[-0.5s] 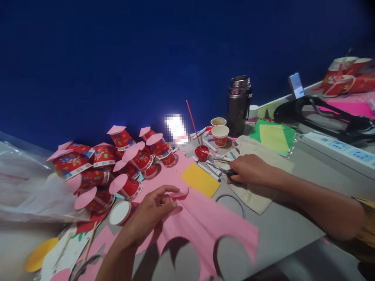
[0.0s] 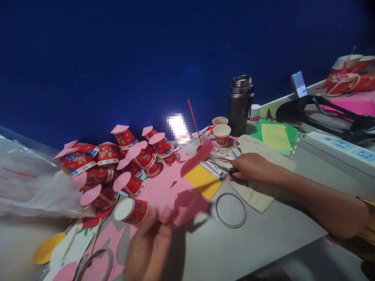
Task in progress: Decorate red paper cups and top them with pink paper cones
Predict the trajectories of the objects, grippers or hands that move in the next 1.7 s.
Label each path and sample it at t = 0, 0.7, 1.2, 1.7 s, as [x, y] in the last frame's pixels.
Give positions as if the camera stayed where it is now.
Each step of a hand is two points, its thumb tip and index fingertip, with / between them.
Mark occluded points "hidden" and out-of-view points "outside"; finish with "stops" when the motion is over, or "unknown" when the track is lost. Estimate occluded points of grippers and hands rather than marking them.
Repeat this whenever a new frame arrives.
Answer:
black-handled scissors: [229, 167] [220, 177] [215, 183] [216, 183]
creased pink paper sheet with cut-outs: [180, 191] [177, 179] [191, 192] [183, 198]
left hand: [160, 206]/[155, 201] [174, 201]/[166, 194] [200, 210]/[186, 199] [192, 214]/[175, 201]
right hand: [234, 175]/[239, 173] [222, 188]/[224, 186] [210, 196]/[219, 198] [210, 193]/[220, 198]

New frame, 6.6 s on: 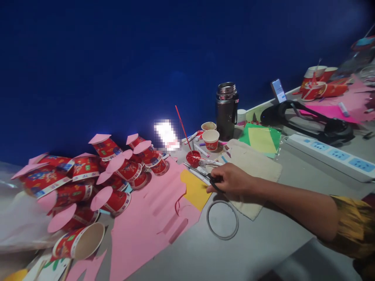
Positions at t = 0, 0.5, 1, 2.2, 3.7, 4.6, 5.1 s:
black-handled scissors: [210, 179] [232, 181] [239, 180] [237, 181] [237, 181] [220, 183] [231, 180]
creased pink paper sheet with cut-outs: [166, 208] [166, 208] [163, 214] [150, 254] [96, 249] stops
pink paper circle: hidden hidden hidden [168, 207] [175, 208] [161, 202] [165, 208]
right hand: [207, 191]/[221, 184] [240, 190]/[244, 188] [252, 187]/[248, 179] [190, 202]/[195, 198] [185, 200]/[179, 201] [222, 186]/[226, 189] unknown

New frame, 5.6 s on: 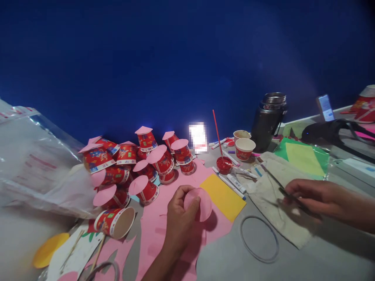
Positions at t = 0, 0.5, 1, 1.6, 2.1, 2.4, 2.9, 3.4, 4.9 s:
black-handled scissors: [286, 194] [217, 187] [222, 183] [222, 197] [222, 203] [223, 203] [223, 204] [223, 204] [226, 192]
pink paper circle: [199, 205] [208, 210] [211, 203] [196, 201] [198, 203] [198, 202] [198, 202] [199, 202] [195, 199]
left hand: [197, 196]/[194, 193] [206, 201]/[199, 190] [208, 204]/[209, 201] [196, 199]/[194, 190] [198, 200]/[195, 190] [199, 200]/[195, 191] [199, 199]/[195, 190] [199, 199]/[195, 189] [191, 191]/[190, 184]
right hand: [287, 198]/[286, 202] [215, 207]/[214, 193] [213, 203]/[216, 193] [219, 209]/[228, 219] [222, 216]/[232, 222] [221, 218]/[232, 223] [221, 219]/[232, 224] [221, 221]/[233, 224] [220, 206]/[228, 204]

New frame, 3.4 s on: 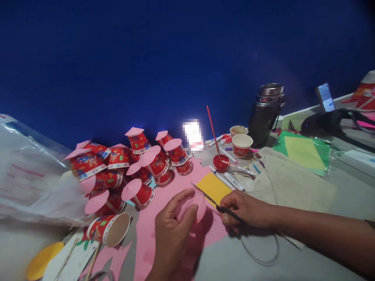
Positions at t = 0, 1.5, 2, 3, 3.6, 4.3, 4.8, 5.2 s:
black-handled scissors: [219, 207] [223, 193] [223, 188] [223, 193] [217, 203] [219, 202] [277, 186] [284, 193]
pink paper circle: [194, 206] [191, 202] [190, 199] [213, 219] [195, 206] [212, 221] [203, 209] [202, 206]
left hand: [194, 203]/[190, 192] [186, 195]/[186, 186] [175, 192]/[185, 183] [213, 216]/[214, 216] [199, 206]/[191, 192] [220, 225]/[210, 205] [211, 208]/[208, 202] [210, 206]/[205, 202]
right hand: [218, 225]/[231, 227] [218, 208]/[226, 205] [219, 201]/[233, 200] [220, 219]/[222, 207] [216, 218]/[222, 225] [225, 213]/[229, 210] [280, 198]/[285, 191] [292, 200]/[298, 197]

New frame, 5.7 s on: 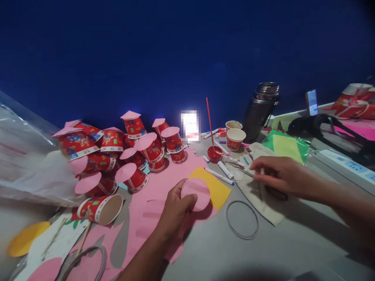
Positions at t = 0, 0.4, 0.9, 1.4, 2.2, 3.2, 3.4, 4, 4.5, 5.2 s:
pink paper circle: [196, 194] [201, 205] [203, 195] [207, 200] [208, 198] [206, 198] [207, 197] [208, 198] stops
left hand: [199, 198]/[198, 190] [205, 211]/[206, 196] [209, 198]/[207, 192] [210, 196]/[212, 198] [212, 199]/[212, 204] [214, 201]/[212, 208] [214, 202]/[213, 207] [215, 202]/[213, 209] [213, 206]/[214, 210] [210, 209]/[214, 209]
right hand: [255, 178]/[249, 175] [210, 203]/[205, 204] [211, 197]/[214, 199] [211, 198]/[210, 188] [206, 201]/[210, 198] [208, 204]/[216, 201] [206, 203]/[215, 202] [206, 201]/[216, 202] stops

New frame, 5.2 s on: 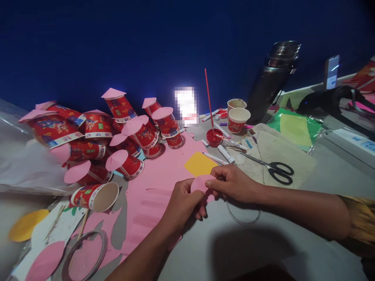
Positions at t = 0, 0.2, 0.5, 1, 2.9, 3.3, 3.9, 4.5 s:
black-handled scissors: [270, 166] [270, 166] [270, 166] [270, 166] [269, 167] [250, 172] [216, 182] [216, 186]
pink paper circle: [203, 187] [205, 186] [209, 189] [205, 187] [197, 175] [187, 170] [167, 164] [176, 166]
left hand: [207, 195]/[212, 195] [210, 195]/[210, 196] [213, 197]/[212, 199] [211, 193]/[210, 195] [195, 174]/[189, 188] [186, 169]/[181, 180] [166, 164]/[165, 168] [173, 166]/[170, 176]
right hand: [205, 185]/[214, 188] [212, 193]/[208, 185] [216, 195]/[207, 187] [215, 188]/[203, 179] [277, 175]/[279, 172] unknown

